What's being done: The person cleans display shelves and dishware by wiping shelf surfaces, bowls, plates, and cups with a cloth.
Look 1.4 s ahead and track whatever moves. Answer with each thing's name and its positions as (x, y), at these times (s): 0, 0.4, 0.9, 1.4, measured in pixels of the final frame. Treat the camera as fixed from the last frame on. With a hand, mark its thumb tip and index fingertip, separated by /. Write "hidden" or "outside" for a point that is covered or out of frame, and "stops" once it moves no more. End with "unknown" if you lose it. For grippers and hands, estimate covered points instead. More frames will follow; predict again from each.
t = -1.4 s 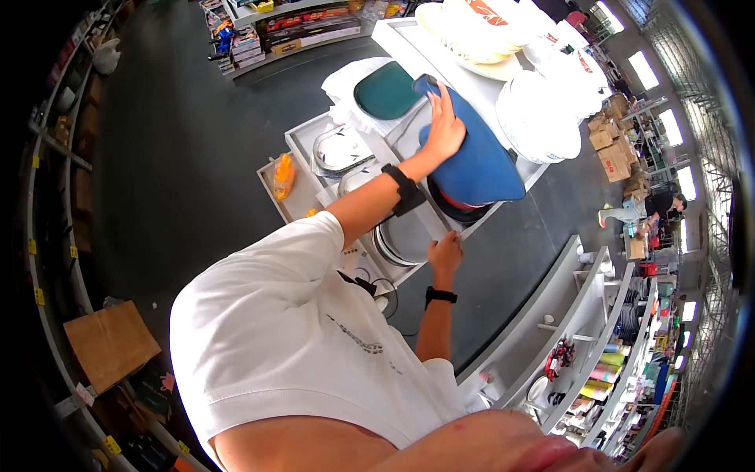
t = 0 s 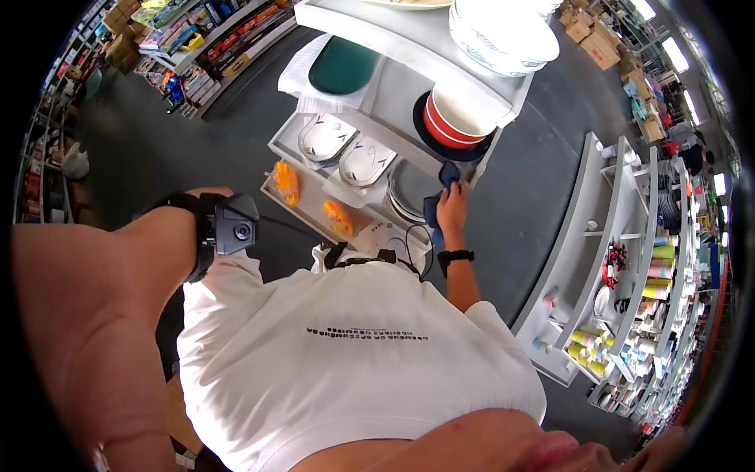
blue cleaning cloth: (438, 201) (439, 192) (442, 187) (425, 186)
right hand: (445, 190)/(451, 181) (440, 183)/(447, 177) (443, 180)/(443, 169) (435, 177)/(440, 171)

